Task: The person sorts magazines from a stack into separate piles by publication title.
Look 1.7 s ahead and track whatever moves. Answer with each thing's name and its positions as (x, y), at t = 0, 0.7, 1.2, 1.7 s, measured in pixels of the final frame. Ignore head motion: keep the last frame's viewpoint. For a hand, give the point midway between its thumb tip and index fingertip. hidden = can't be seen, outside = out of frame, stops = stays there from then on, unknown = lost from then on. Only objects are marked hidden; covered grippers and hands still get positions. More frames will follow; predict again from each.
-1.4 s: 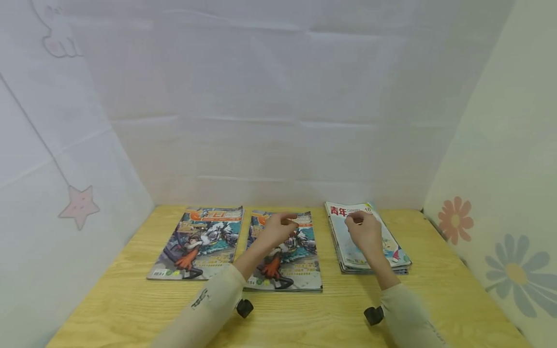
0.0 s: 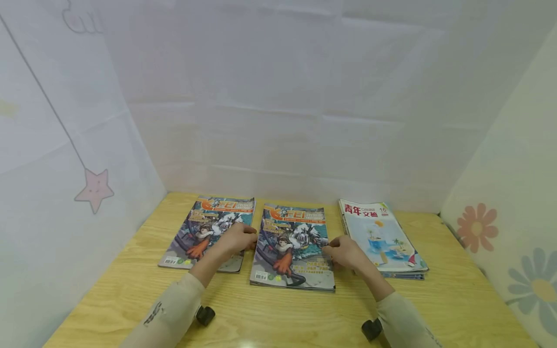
orange-titled anime cover magazine: (292, 246) (294, 243) (289, 236) (285, 234)

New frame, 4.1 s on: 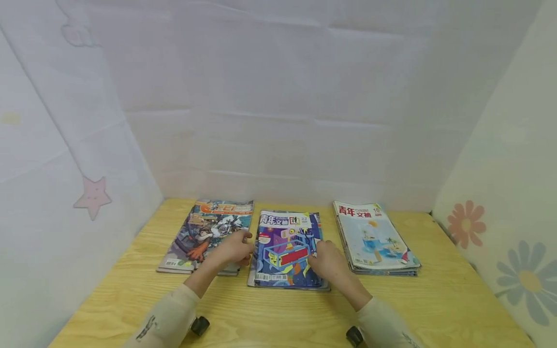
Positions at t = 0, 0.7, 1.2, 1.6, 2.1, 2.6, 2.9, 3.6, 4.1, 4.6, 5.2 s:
purple illustrated Youth Digest magazine: (286, 247) (287, 248) (291, 245) (292, 240) (307, 208) (355, 214) (370, 227) (374, 233) stops
left hand: (246, 240) (251, 247) (259, 240) (258, 234) (275, 204) (322, 213) (336, 226) (338, 230) (315, 223) (283, 224) (254, 229)
right hand: (305, 258) (311, 254) (312, 254) (310, 252) (329, 220) (378, 217) (392, 226) (397, 228) (372, 213) (333, 223) (316, 241)

